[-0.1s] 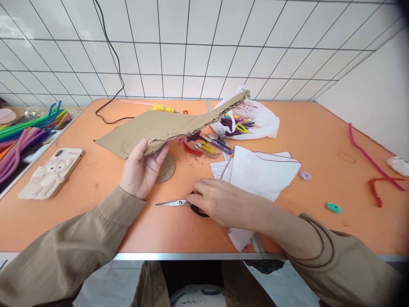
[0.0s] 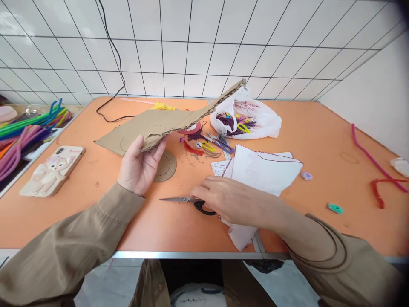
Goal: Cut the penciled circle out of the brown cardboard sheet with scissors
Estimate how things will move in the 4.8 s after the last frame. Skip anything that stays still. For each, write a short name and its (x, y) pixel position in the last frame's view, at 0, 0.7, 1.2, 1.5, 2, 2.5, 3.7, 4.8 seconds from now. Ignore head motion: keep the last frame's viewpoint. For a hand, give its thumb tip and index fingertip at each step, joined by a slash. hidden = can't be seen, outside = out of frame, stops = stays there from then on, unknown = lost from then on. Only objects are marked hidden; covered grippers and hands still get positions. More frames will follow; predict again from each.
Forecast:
brown cardboard sheet with penciled circle: (160, 125) (149, 121) (164, 121) (159, 117) (117, 90) (180, 124) (177, 158) (161, 158)
black-handled scissors: (190, 200) (197, 182) (201, 170) (200, 171) (192, 180) (214, 160) (208, 174) (207, 177)
left hand: (145, 134)/(152, 123) (143, 130)/(159, 124) (163, 140)/(184, 141) (173, 145)/(189, 142) (140, 126)/(150, 117) (156, 143)/(153, 124) (152, 142)/(152, 137) (153, 128)/(161, 108)
right hand: (217, 201)/(204, 208) (192, 207)/(197, 188) (189, 176)/(193, 165) (189, 169)/(194, 171) (190, 195)/(191, 185) (235, 162)/(199, 164) (218, 173)/(197, 186) (229, 166)/(199, 188)

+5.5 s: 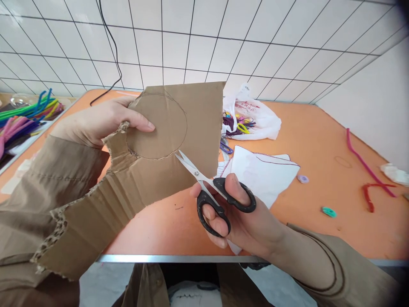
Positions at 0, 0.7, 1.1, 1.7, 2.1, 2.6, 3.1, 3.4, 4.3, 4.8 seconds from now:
brown cardboard sheet with penciled circle: (157, 158) (157, 158) (158, 158) (157, 158) (157, 158) (162, 159) (166, 159) (164, 162) (182, 83) (168, 94)
black-handled scissors: (204, 181) (205, 180) (205, 180) (207, 179) (207, 179) (208, 183) (214, 184) (215, 187) (224, 147) (222, 164)
left hand: (152, 122)/(156, 110) (156, 130)/(161, 107) (159, 130)/(162, 111) (158, 130)/(162, 112) (158, 132)/(160, 109) (167, 132)/(175, 110) (169, 138)/(168, 116) (170, 137)/(165, 119) (154, 88)/(155, 42) (144, 77)/(139, 47)
right hand: (226, 168)/(195, 193) (227, 171)/(197, 193) (227, 167)/(197, 196) (230, 170)/(201, 194) (227, 170)/(201, 193) (226, 179)/(200, 200) (237, 176)/(206, 204) (237, 179)/(208, 209) (213, 166)/(228, 176) (221, 186)/(213, 193)

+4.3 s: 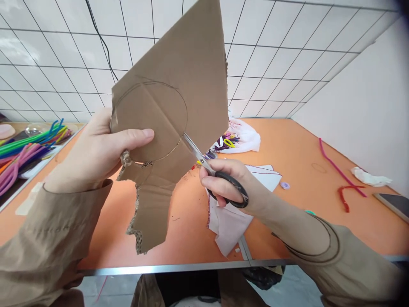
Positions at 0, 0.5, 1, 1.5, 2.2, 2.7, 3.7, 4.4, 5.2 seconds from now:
brown cardboard sheet with penciled circle: (171, 128) (163, 131) (174, 138) (152, 180) (133, 199) (133, 198) (142, 196) (136, 199) (148, 137)
black-handled scissors: (206, 165) (205, 178) (212, 156) (200, 164) (184, 196) (183, 197) (190, 209) (187, 203) (208, 152)
left hand: (154, 133)/(154, 108) (147, 124)/(144, 105) (150, 131)/(150, 126) (149, 151)/(149, 146) (141, 162)/(143, 152) (143, 162)/(146, 153) (143, 165)/(140, 153) (140, 161)/(140, 151) (113, 132)/(117, 124)
right hand: (199, 180)/(210, 187) (203, 194)/(200, 201) (208, 163)/(204, 174) (207, 163)/(196, 182) (188, 182)/(184, 216) (189, 181)/(181, 216) (184, 195)/(183, 226) (197, 188)/(183, 227) (199, 168)/(203, 153)

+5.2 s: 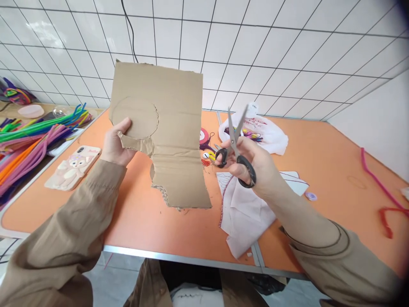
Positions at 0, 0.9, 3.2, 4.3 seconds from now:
brown cardboard sheet with penciled circle: (166, 126) (185, 170) (200, 154) (204, 168)
black-handled scissors: (235, 148) (257, 136) hidden hidden
left hand: (132, 118)/(136, 110) (161, 146)/(162, 138) (163, 141)/(167, 136) (160, 153)/(165, 146)
right hand: (224, 165)/(227, 149) (246, 126)/(243, 131) (218, 177)/(212, 171) (221, 164)/(213, 154)

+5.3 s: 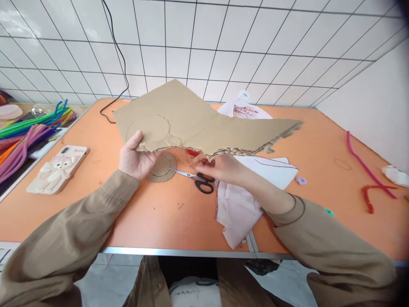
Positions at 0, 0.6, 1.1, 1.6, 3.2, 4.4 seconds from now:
brown cardboard sheet with penciled circle: (189, 126) (175, 122) (180, 117) (165, 155) (179, 121) (189, 126)
black-handled scissors: (194, 177) (195, 181) (210, 250) (256, 147) (194, 176) (222, 157)
left hand: (142, 131)/(153, 121) (156, 135)/(158, 126) (158, 132)/(152, 121) (153, 125)/(145, 120) (162, 139)/(161, 132) (177, 151)/(168, 137)

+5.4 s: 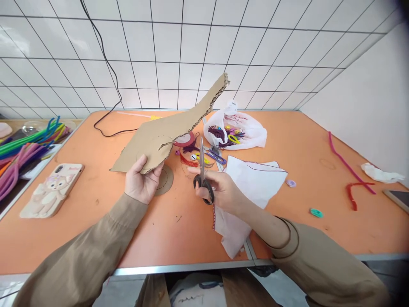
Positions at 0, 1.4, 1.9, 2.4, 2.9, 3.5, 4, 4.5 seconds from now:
brown cardboard sheet with penciled circle: (163, 135) (171, 129) (168, 126) (165, 122) (162, 118) (168, 124) (160, 120) (162, 113)
left hand: (146, 156)/(143, 143) (177, 169)/(162, 147) unknown
right hand: (191, 192)/(186, 183) (195, 182)/(202, 182) (196, 180)/(204, 179) (196, 180)/(206, 182) (192, 181)/(203, 180) (196, 188)/(199, 182) (192, 180)/(203, 180) (190, 179)/(195, 178)

